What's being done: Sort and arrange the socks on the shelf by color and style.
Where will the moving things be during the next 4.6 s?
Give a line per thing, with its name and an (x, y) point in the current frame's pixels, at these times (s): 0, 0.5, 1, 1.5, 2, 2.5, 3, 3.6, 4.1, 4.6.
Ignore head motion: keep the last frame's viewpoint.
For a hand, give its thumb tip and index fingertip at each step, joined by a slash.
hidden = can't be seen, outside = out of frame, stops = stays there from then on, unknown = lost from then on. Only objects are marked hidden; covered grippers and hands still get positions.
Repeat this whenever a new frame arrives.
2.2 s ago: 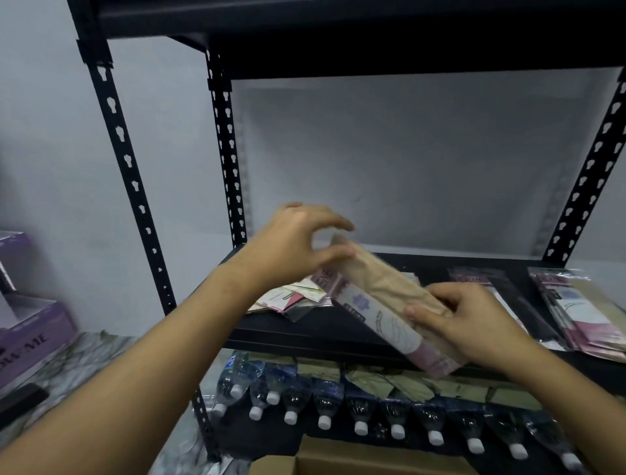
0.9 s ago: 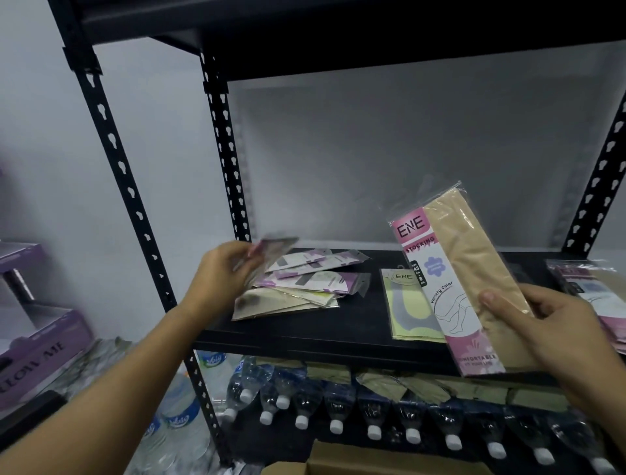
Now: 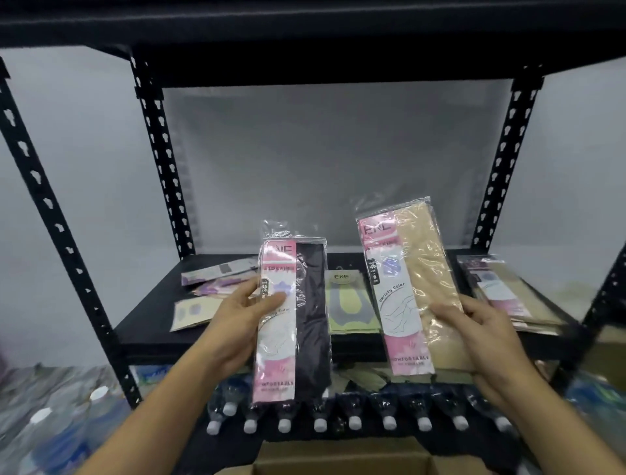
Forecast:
beige stockings pack with pink label: (411, 289) (500, 275) (510, 281) (503, 283) stops
black stockings pack with pink label: (292, 315) (345, 313) (385, 298) (423, 301) (430, 300) (448, 301) (445, 278) (428, 289) (418, 284) (418, 284)
beige socks pack with purple label: (223, 287) (223, 287) (223, 287) (223, 287) (223, 287) (223, 287) (223, 287) (223, 287) (276, 282) (264, 271)
left hand: (285, 299)/(285, 281) (333, 298)/(331, 289) (372, 280)/(371, 278) (409, 280)/(408, 279) (411, 280)/(408, 279) (408, 276)/(399, 276) (333, 306)/(328, 295) (259, 309)/(257, 300) (280, 296)/(269, 274) (269, 278)/(266, 277)
right hand: (430, 306)/(423, 300) (524, 282)/(526, 278) (531, 281)/(535, 279) (530, 283)/(539, 286) (502, 260)/(497, 273) (470, 319)/(471, 305) (461, 287)/(464, 284) (451, 286)/(461, 284) (418, 281)/(418, 276) (398, 290)/(396, 286)

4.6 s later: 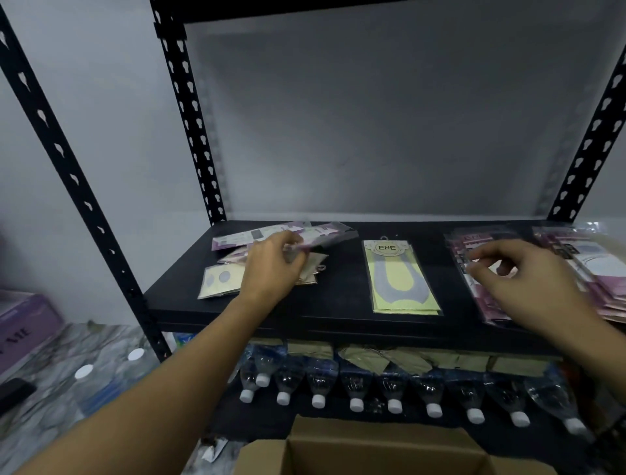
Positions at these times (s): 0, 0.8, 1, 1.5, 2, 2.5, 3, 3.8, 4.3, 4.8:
beige socks pack with purple label: (298, 241) (388, 288) (413, 299) (428, 296) (424, 293) (423, 284) (437, 289) (402, 285) (334, 274) (326, 284)
white liner socks on green card: hidden hidden hidden (278, 264) (255, 258) (250, 219) (291, 283) (247, 315) (209, 337) (227, 334)
left hand: (307, 245)/(303, 244) (353, 221)/(362, 234) (345, 236)/(350, 247) (281, 286)/(283, 243) (281, 273)/(279, 255) (240, 194)/(244, 206) (265, 258)/(273, 234) (232, 289)/(236, 277) (195, 308)/(202, 297) (215, 304)/(222, 294)
right hand: (473, 264)/(470, 259) (409, 292)/(402, 280) (432, 302)/(424, 288) (446, 296)/(437, 285) (444, 295)/(433, 282) (446, 292)/(433, 272) (458, 292)/(445, 275) (414, 279)/(410, 275) (339, 263)/(348, 266) (334, 269)/(352, 272)

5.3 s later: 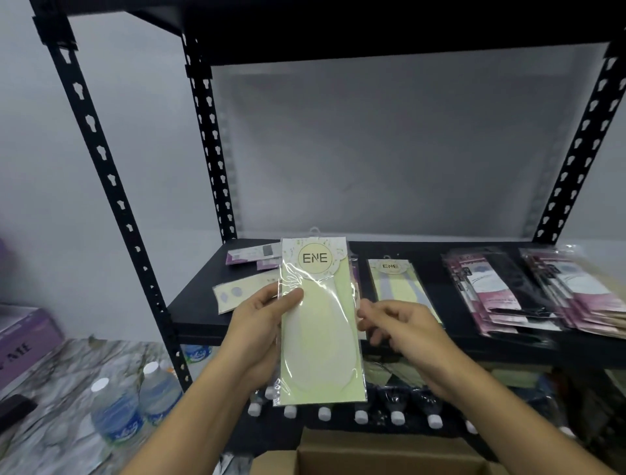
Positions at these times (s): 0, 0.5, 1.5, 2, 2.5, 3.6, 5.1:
white liner socks on green card: (318, 321) (444, 311) (392, 292) (405, 281) (405, 281) (405, 281) hidden
grey liner socks on green card: (243, 292) (243, 292) (243, 292) (271, 284) (252, 280) (372, 262) (395, 263)
pink liner socks on green card: hidden hidden hidden hidden (277, 283) (277, 283) (261, 277)
left hand: (303, 294)/(305, 286) (340, 292)/(334, 282) (248, 300)/(249, 293) (256, 303)/(244, 285) (219, 295)/(218, 299) (270, 304)/(271, 293) (242, 320)/(246, 318)
right hand: (362, 303)/(356, 320) (408, 329)/(405, 327) (419, 294)/(427, 301) (423, 279)/(422, 281) (419, 282)/(416, 286) (383, 288)/(380, 282) (413, 287)/(414, 278)

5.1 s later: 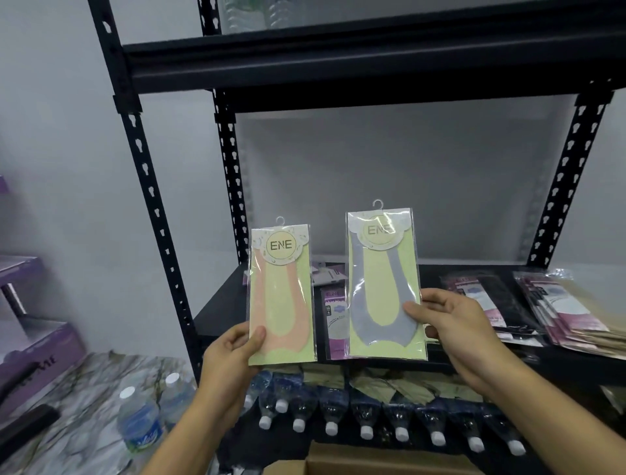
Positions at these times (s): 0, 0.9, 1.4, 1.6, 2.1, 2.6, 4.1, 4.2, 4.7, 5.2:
grey liner socks on green card: (383, 284) (402, 307) (400, 295) (400, 295) hidden hidden hidden hidden hidden hidden
pink liner socks on green card: (281, 294) (299, 323) (339, 307) (358, 297) (399, 278) (409, 302) (404, 296) stops
beige socks pack with purple label: (329, 275) (329, 275) (329, 275) (329, 275) (329, 275) (329, 275) (316, 267) (324, 273) (346, 281) (358, 301)
left hand: (263, 331)/(266, 329) (279, 349)/(283, 347) (320, 332)/(323, 332) (340, 329)/(343, 328) (305, 330)/(303, 321) (281, 299)/(280, 294) (282, 319)/(294, 318) (288, 326)/(300, 327) (267, 332)/(268, 322) (256, 322)/(255, 311)
right hand: (405, 304)/(405, 297) (425, 311)/(421, 315) (392, 303)/(389, 316) (379, 321)/(383, 316) (421, 297)/(423, 292) (426, 304)/(429, 307) (346, 300)/(346, 298) (339, 312)/(338, 305) (361, 318)/(361, 310) (370, 314)/(372, 310)

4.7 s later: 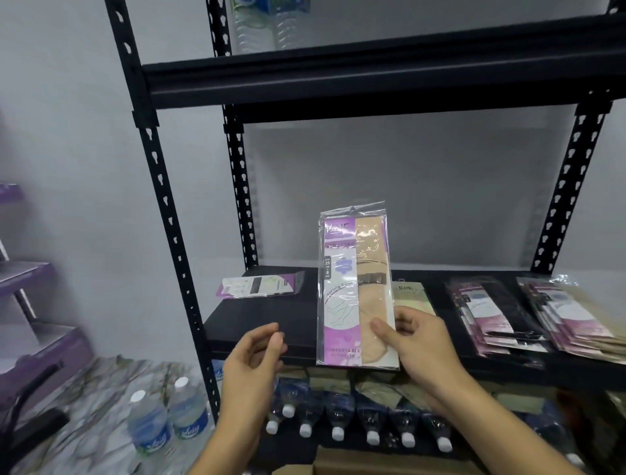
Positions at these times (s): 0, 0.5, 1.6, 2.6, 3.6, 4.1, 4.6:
beige socks pack with purple label: (356, 288) (367, 307) (356, 321) (356, 321) (356, 321) hidden hidden
beige socks pack with purple label: (257, 285) (257, 285) (262, 294) (328, 305) (357, 315) (356, 320) (355, 321)
left hand: (279, 336)/(279, 327) (265, 327)/(264, 316) (278, 297)/(270, 295) (270, 269)/(296, 277) (258, 378)/(264, 370) (316, 359)/(313, 356) (338, 343)/(333, 338)
right hand: (370, 323)/(369, 315) (377, 320)/(378, 316) (374, 315)/(378, 309) (356, 326)/(351, 334) (377, 320)/(386, 328) (385, 336)/(391, 346) (376, 357)/(383, 350)

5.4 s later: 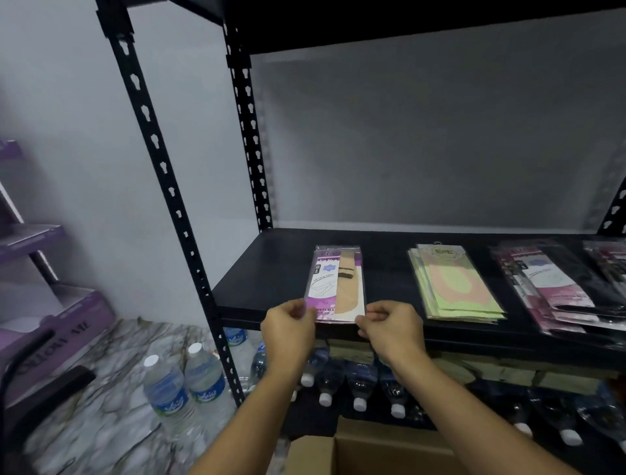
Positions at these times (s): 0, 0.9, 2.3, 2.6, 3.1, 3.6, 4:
pink liner socks on green card: (456, 281) (456, 281) (445, 277) (403, 267) (386, 260) stops
beige socks pack with purple label: (335, 283) (306, 261) stops
stack of grey liner socks on green cards: (460, 316) (460, 316) (446, 313) (404, 297) (385, 288) stops
left hand: (313, 303)/(307, 299) (280, 276)/(278, 274) (442, 317)/(429, 294) (397, 298)/(387, 281) (376, 286)/(365, 272) (375, 289)/(362, 272) (380, 289)/(356, 265)
right hand: (359, 319)/(364, 313) (319, 288)/(325, 289) (470, 300)/(477, 295) (420, 284)/(430, 277) (400, 277)/(402, 275) (404, 278)/(406, 273) (407, 275)/(419, 266)

